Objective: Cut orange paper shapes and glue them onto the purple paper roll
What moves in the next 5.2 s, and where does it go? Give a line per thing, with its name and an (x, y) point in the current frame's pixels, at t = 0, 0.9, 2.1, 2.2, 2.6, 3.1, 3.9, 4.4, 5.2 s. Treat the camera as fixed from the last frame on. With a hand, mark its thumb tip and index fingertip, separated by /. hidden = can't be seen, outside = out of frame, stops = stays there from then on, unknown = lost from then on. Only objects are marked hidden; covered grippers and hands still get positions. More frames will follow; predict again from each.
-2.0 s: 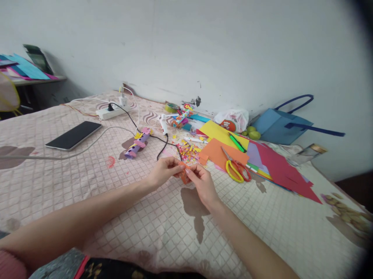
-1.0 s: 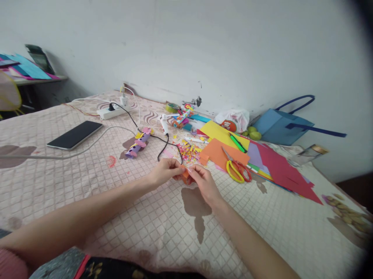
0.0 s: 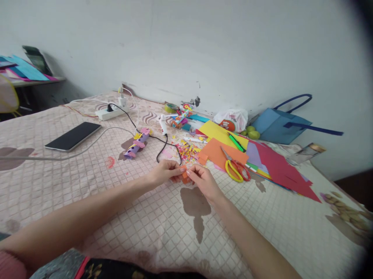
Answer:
small folded orange paper piece: (184, 169) (185, 168) (178, 169) (172, 178) (171, 181) stops
square orange paper piece: (186, 178) (186, 178) (186, 178) (186, 178) (185, 177) (188, 168) (184, 164) (190, 166) (188, 162)
left hand: (188, 170)/(182, 176) (189, 175)/(182, 179) (177, 164)/(170, 171) (173, 170)/(166, 175) (172, 158)/(169, 159) (180, 166)/(177, 165) (183, 163)/(178, 166) (175, 158)/(178, 151) (187, 169)/(184, 167)
right hand: (188, 171)/(189, 177) (188, 170)/(189, 177) (193, 169)/(193, 172) (191, 173)/(190, 171) (188, 174)/(187, 172) (191, 168)/(191, 168) (198, 161)/(195, 162) (194, 167)/(199, 163) (191, 169)/(191, 168)

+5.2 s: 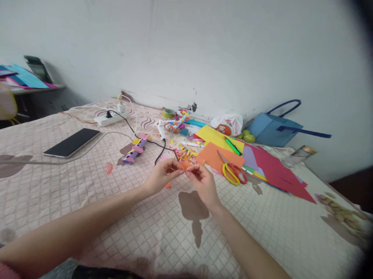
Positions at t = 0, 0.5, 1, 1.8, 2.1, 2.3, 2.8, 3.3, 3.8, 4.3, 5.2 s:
square orange paper piece: (185, 166) (184, 169) (183, 169) (182, 171) (182, 172) stops
left hand: (184, 173)/(182, 171) (184, 171)/(180, 172) (184, 170)/(178, 172) (184, 172)/(180, 175) (184, 172)/(180, 176) (183, 171)/(179, 176) (184, 173)/(180, 178) (184, 173)/(179, 178) (186, 176)/(182, 180) (185, 178)/(180, 183) (187, 180)/(179, 184)
right hand: (188, 172)/(189, 172) (187, 170)/(188, 174) (187, 170)/(189, 174) (185, 173)/(185, 172) (186, 172)/(185, 174) (187, 172)/(185, 175) (186, 173)/(186, 178) stops

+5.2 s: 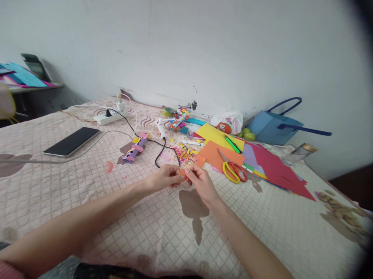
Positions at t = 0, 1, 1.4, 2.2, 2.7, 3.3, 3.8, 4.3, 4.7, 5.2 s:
left hand: (188, 179)/(179, 182) (183, 169)/(179, 178) (184, 170)/(179, 175) (182, 167)/(177, 172) (183, 168)/(179, 174) (185, 172)/(180, 177) (186, 175)/(180, 181) (186, 180)/(183, 183) (185, 169)/(181, 178) (185, 170)/(179, 176)
right hand: (187, 171)/(187, 177) (185, 175)/(188, 179) (188, 172)/(189, 178) (214, 162)/(216, 166) (208, 162)/(206, 167) (186, 173)/(186, 179) (185, 173)/(186, 179) (185, 174)/(187, 180) (188, 172)/(190, 178) (191, 168)/(189, 176)

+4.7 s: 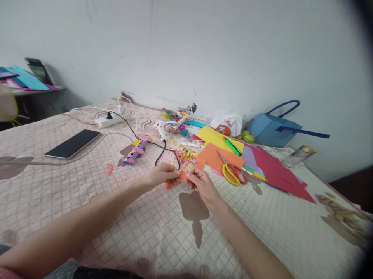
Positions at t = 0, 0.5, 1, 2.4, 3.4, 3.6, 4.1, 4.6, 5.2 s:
square orange paper piece: (183, 175) (185, 173) (180, 178) (178, 168) (190, 170) (191, 170) (188, 174) (180, 165) (171, 156)
yellow and red scissors: (230, 169) (230, 169) (230, 169) (231, 157) (208, 163) (208, 163) (204, 165) (198, 163) (215, 159)
left hand: (184, 172)/(181, 180) (185, 172)/(179, 178) (184, 173)/(179, 177) (179, 164)/(174, 169) (169, 185)/(168, 181) (170, 163)/(171, 164) (173, 159)/(172, 159) (180, 168)/(176, 172) (173, 155)/(170, 158)
right hand: (187, 174)/(190, 180) (191, 170)/(188, 178) (183, 177)/(185, 184) (218, 160)/(221, 162) (195, 169)/(201, 170) (195, 170)/(201, 171) (192, 172)/(198, 172) (185, 170)/(189, 170) (202, 161)/(209, 163)

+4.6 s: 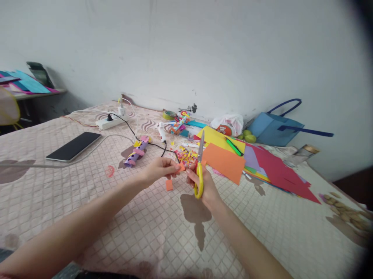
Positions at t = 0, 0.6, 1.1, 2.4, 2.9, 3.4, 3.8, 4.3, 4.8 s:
square orange paper piece: (181, 167) (172, 157) (185, 170) (183, 176) (185, 176) (182, 174) (183, 174) (190, 172) (182, 152)
yellow and red scissors: (199, 165) (216, 160) (205, 165) (200, 167) (202, 168) (200, 169) (205, 167) (211, 166) (200, 174)
left hand: (182, 169)/(178, 174) (174, 157)/(171, 160) (185, 171)/(179, 176) (184, 169)/(181, 182) (186, 177)/(182, 183) (187, 174)/(181, 178) (187, 173)/(180, 179) (196, 171)/(189, 175) (182, 152)/(179, 156)
right hand: (187, 171)/(190, 171) (204, 162)/(210, 164) (193, 168)/(193, 172) (188, 175)/(192, 173) (189, 174)/(194, 174) (188, 175)/(191, 175) (192, 172)/(197, 172) (196, 170)/(201, 171) (193, 174)/(189, 180)

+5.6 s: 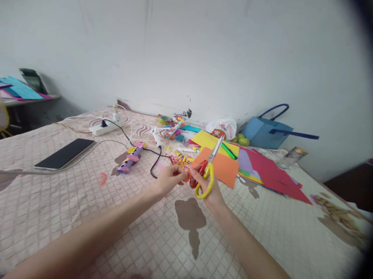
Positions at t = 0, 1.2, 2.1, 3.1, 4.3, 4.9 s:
square orange paper piece: (186, 175) (175, 158) stops
yellow and red scissors: (209, 165) (188, 184) stops
left hand: (191, 174)/(185, 178) (175, 155)/(175, 161) stops
right hand: (192, 170)/(195, 172) (180, 187)/(185, 196) (180, 186)/(185, 194) (180, 186)/(184, 194) (181, 186)/(187, 194) (182, 186)/(188, 195)

